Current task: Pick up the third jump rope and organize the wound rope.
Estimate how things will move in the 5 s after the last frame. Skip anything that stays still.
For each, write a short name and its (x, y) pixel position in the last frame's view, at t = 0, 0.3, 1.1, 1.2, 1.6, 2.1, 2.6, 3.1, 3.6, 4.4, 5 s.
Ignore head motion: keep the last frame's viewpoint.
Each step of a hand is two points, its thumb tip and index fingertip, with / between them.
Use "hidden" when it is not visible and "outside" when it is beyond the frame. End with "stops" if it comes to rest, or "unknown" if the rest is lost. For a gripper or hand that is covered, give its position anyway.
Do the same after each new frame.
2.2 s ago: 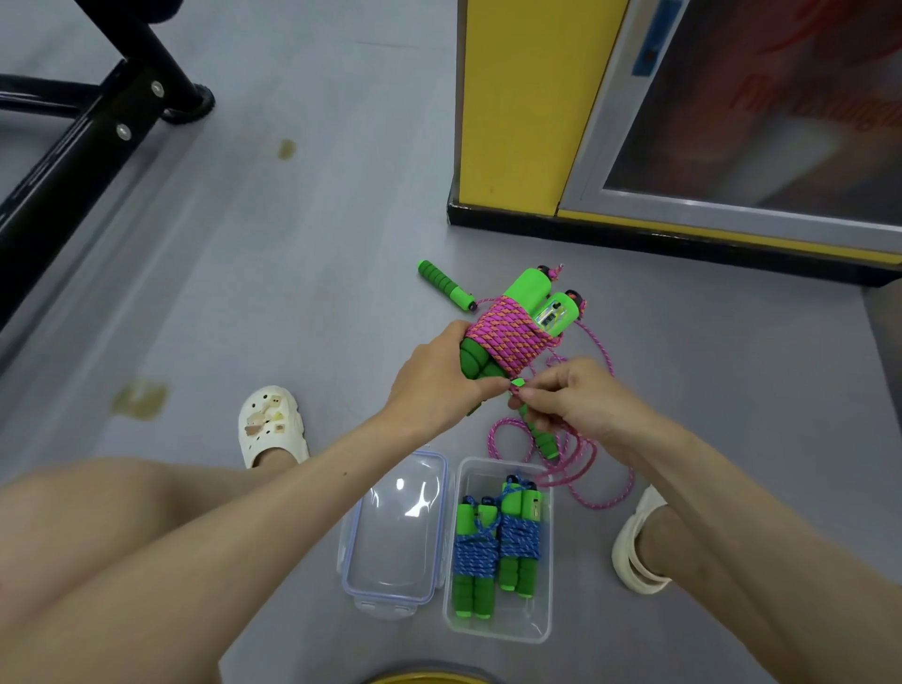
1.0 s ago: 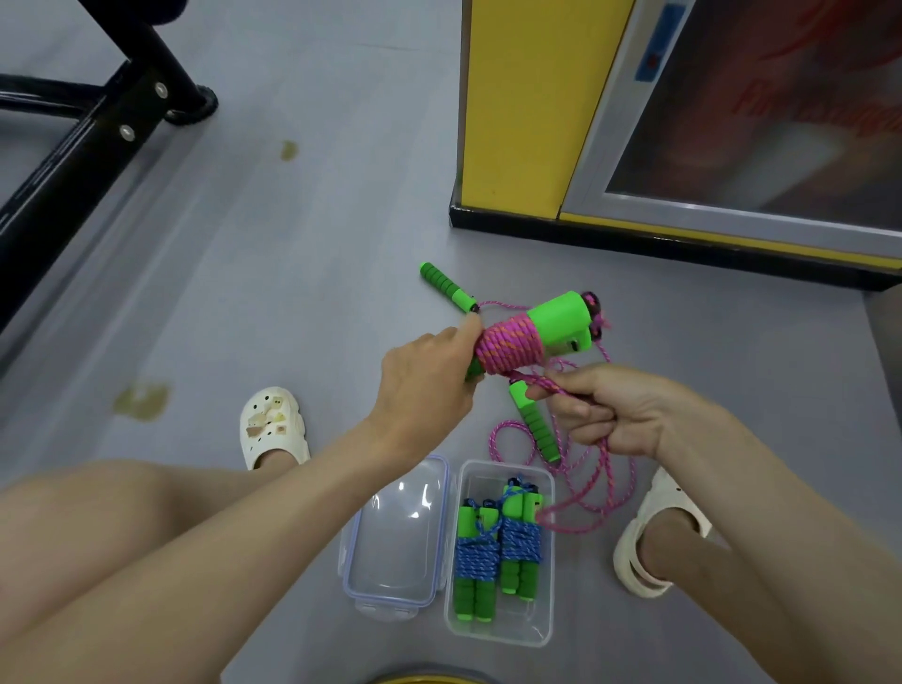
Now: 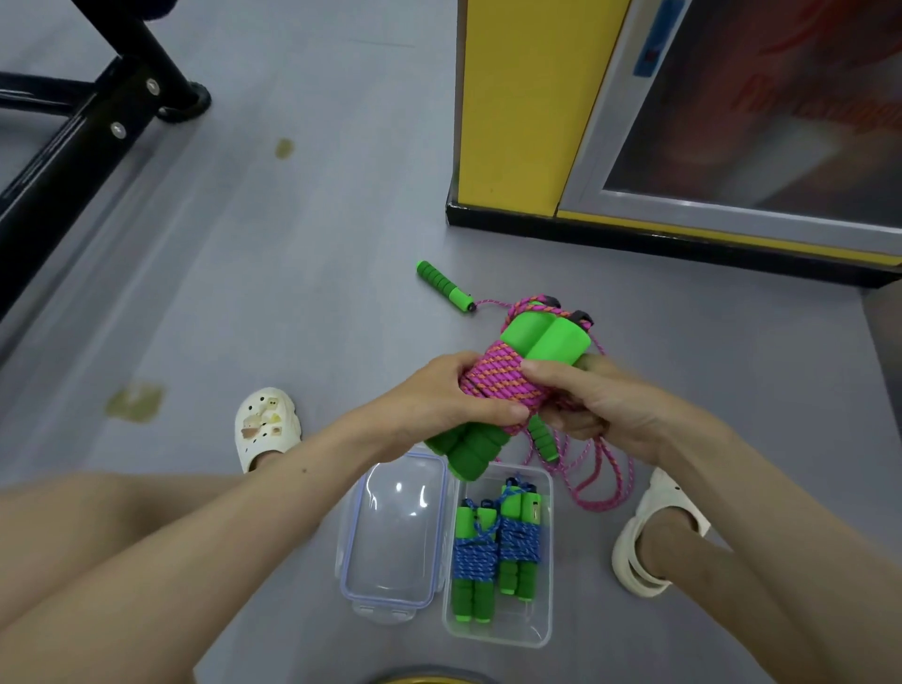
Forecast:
wound pink jump rope with green handles: (505, 377) (481, 351) (501, 364) (502, 365) (496, 365) (504, 372) (488, 361) (483, 358) (497, 367) (506, 362) (464, 334)
left hand: (524, 414)/(519, 382) (508, 388)/(482, 348) (522, 394)/(505, 368) (522, 398)/(505, 368) (520, 393)/(506, 371) (521, 409)/(508, 379) (515, 400)/(486, 350) (507, 395)/(477, 337) (487, 400)/(479, 342) (518, 364)/(515, 350) (503, 358)/(481, 344)
right hand: (517, 368)/(526, 394) (531, 385)/(519, 382) (536, 386)/(524, 388) (537, 392)/(523, 387) (524, 398)/(521, 392) (530, 397)/(522, 387) (527, 386)/(533, 412) (520, 391)/(521, 402) (515, 384)/(504, 417) (509, 334)/(525, 376) (515, 372)/(516, 359)

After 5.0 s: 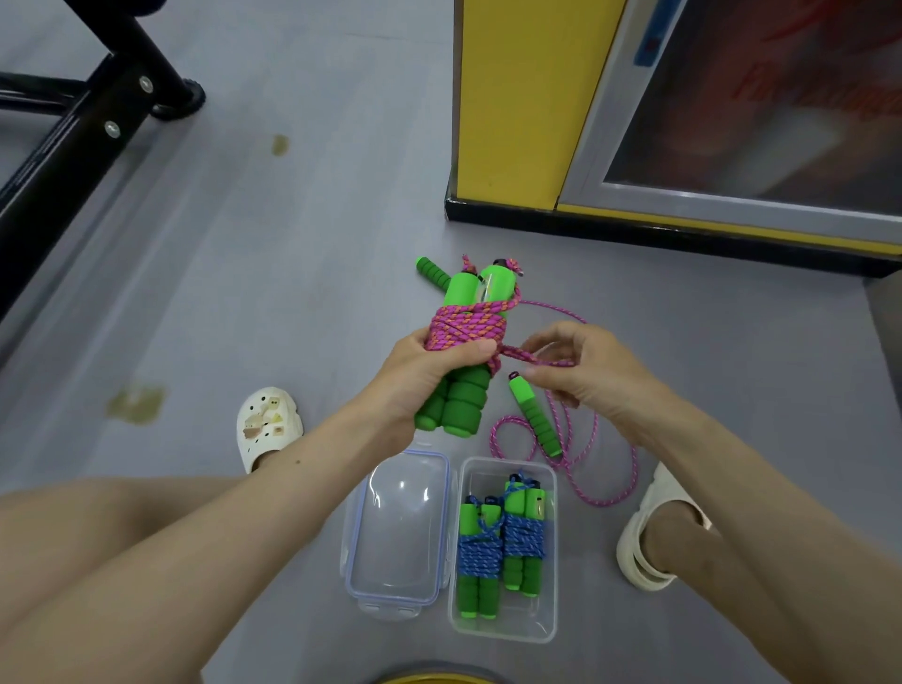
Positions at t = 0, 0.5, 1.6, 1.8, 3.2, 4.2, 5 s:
wound pink jump rope with green handles: (467, 331) (470, 328) (461, 325) (456, 324) (465, 334) (481, 369) (475, 380)
left hand: (506, 356)/(484, 342) (508, 356)/(474, 328) (493, 348)/(456, 313) (488, 344)/(458, 323) (501, 367)/(454, 313) (509, 408)/(481, 363) (511, 406)/(475, 359)
right hand: (519, 369)/(519, 356) (551, 352)/(536, 349) (560, 361)/(545, 340) (549, 340)/(530, 328) (526, 335)/(538, 380) (463, 388)/(499, 391) (493, 390)/(491, 378)

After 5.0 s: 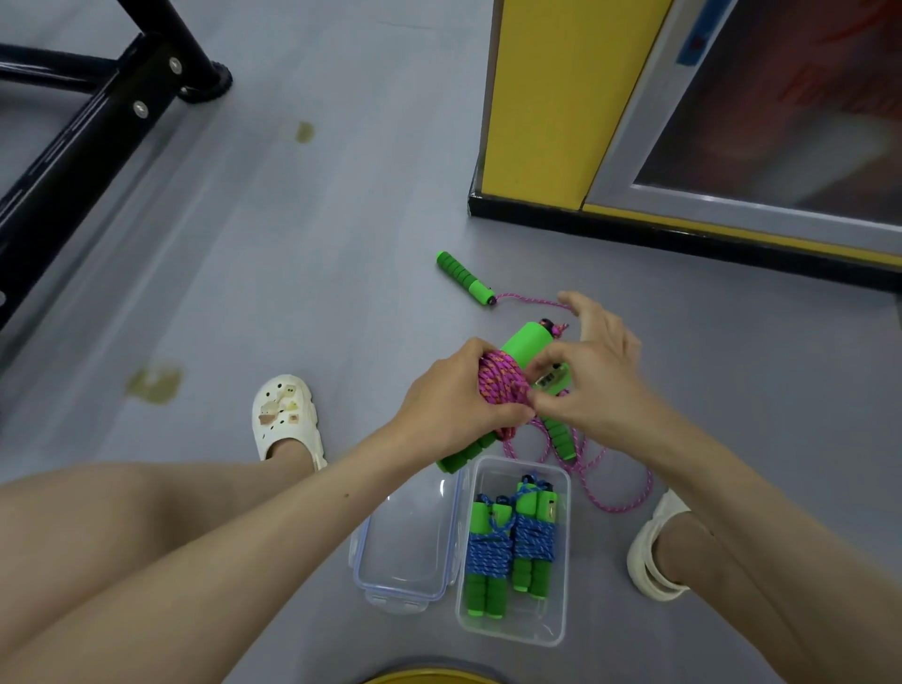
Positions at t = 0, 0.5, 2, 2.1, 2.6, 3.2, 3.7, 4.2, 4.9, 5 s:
wound pink jump rope with green handles: (503, 379) (500, 382) (492, 395) (493, 396) (500, 395) (524, 377) (508, 378) (519, 389) (515, 360) (514, 367)
left hand: (539, 408)/(503, 358) (546, 416)/(507, 364) (526, 435)/(500, 371) (525, 434)/(501, 370) (528, 427)/(500, 372) (531, 408)/(515, 349) (527, 395)/(505, 351) (527, 400)/(511, 352) (553, 366)/(515, 330) (550, 372)/(513, 330)
right hand: (521, 391)/(519, 379) (517, 383)/(516, 391) (496, 422)/(499, 411) (494, 418)/(504, 411) (508, 412)/(519, 409) (528, 390)/(531, 384) (536, 376)/(510, 362) (521, 389)/(525, 384) (527, 341)/(494, 341) (523, 351)/(493, 343)

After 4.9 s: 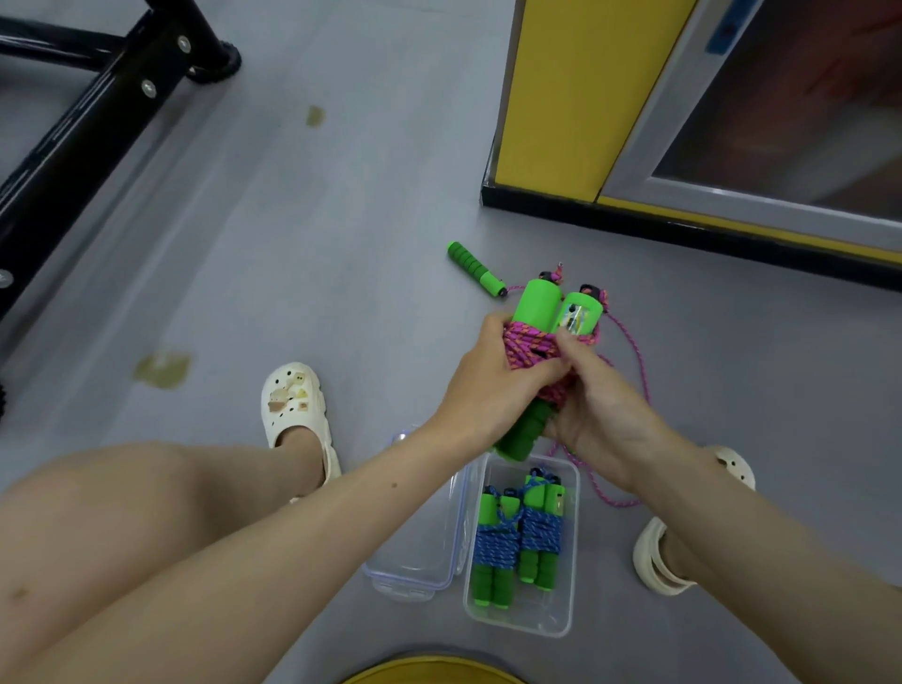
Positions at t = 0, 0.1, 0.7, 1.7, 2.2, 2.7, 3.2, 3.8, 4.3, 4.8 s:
wound pink jump rope with green handles: (537, 353) (536, 359) (561, 379) (572, 425) (600, 479) (612, 498) (607, 506) (616, 489) (613, 473) (616, 495)
left hand: (578, 360)/(538, 322) (576, 366)/(536, 322) (539, 342)/(543, 333) (537, 387)/(537, 391) (570, 455)/(551, 425) (579, 447)/(656, 419) (564, 466)/(636, 418) (579, 439)/(564, 442) (584, 417)/(575, 418) (593, 436)/(575, 443)
right hand: (550, 333)/(514, 333) (545, 344)/(514, 334) (551, 359)/(567, 327) (546, 373)/(549, 365) (561, 441)/(567, 453) (590, 447)/(589, 462) (579, 502)/(567, 488) (589, 498)/(568, 470) (587, 482)/(564, 451) (583, 504)/(568, 475)

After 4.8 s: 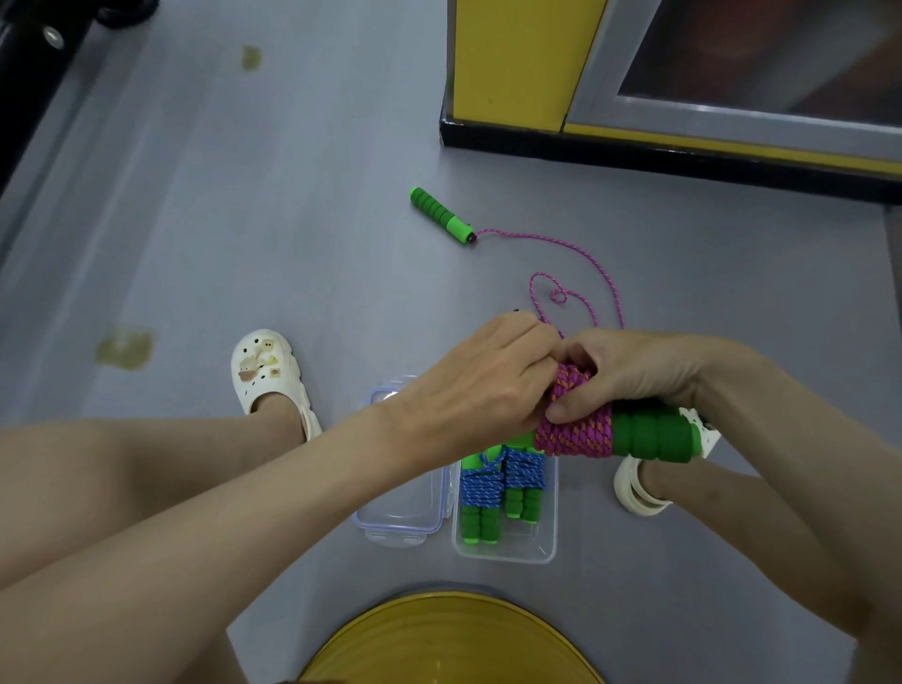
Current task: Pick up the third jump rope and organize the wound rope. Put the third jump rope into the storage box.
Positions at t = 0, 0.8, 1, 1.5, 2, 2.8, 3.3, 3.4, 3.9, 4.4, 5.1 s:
wound pink jump rope with green handles: (575, 423) (585, 435) (586, 449) (590, 435) (584, 453) (565, 417) (537, 369) (528, 352) (528, 352) (534, 343) (508, 435)
left hand: (550, 367)/(534, 376) (544, 366)/(538, 381) (542, 377)/(535, 391) (552, 405)/(538, 396) (529, 404)/(535, 415) (528, 356)/(504, 355) (535, 316)/(458, 262) (558, 336)/(514, 320) (556, 374)/(561, 351) (557, 327)/(534, 339) (537, 456)/(525, 434)
right hand: (542, 434)/(529, 409) (543, 436)/(537, 421) (531, 445)/(534, 438) (549, 422)/(562, 427) (537, 441)/(537, 434) (504, 384)/(536, 388) (523, 314)/(517, 330) (534, 289)/(515, 309) (554, 276)/(519, 313) (564, 275)/(541, 304) (595, 411)/(613, 350)

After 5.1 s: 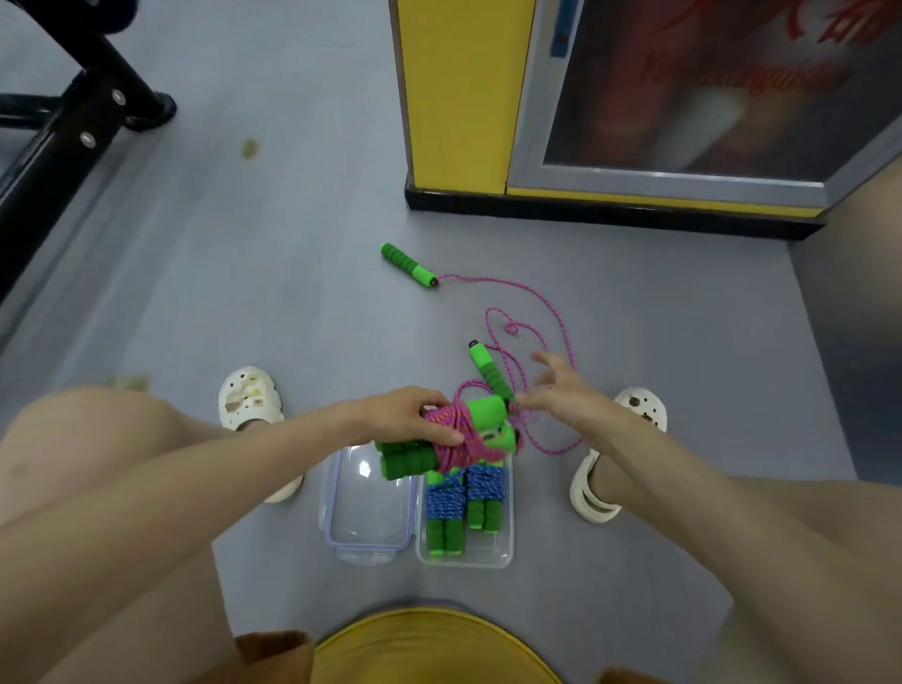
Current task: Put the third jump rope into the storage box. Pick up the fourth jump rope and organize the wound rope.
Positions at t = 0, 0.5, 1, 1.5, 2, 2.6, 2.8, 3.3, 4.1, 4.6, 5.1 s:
wound pink jump rope with green handles: (454, 436) (483, 457) (486, 497) (487, 508) stops
loose pink jump rope with green handles: (492, 372) (492, 372) (492, 372) (492, 372) (492, 372) (492, 368) (487, 363) (496, 356) (502, 323) (480, 317) (444, 321)
left hand: (463, 438)/(458, 424) (474, 435)/(459, 390) (479, 505)/(467, 496) (472, 504)/(467, 496) (471, 503)/(462, 496) (445, 414)/(446, 418) (438, 382)/(438, 385) (413, 300)/(419, 268) (458, 326)/(444, 301) (446, 307)/(429, 281) (426, 261)/(431, 275)
right hand: (512, 400)/(530, 354) (492, 488)/(496, 492) (484, 529)/(493, 537) (511, 504)/(499, 459) (501, 496)/(487, 453) (507, 409)/(505, 401) (489, 392)/(491, 375) (497, 375)/(509, 368) (499, 342)/(502, 346) (481, 316)/(491, 327) (461, 274)/(437, 304)

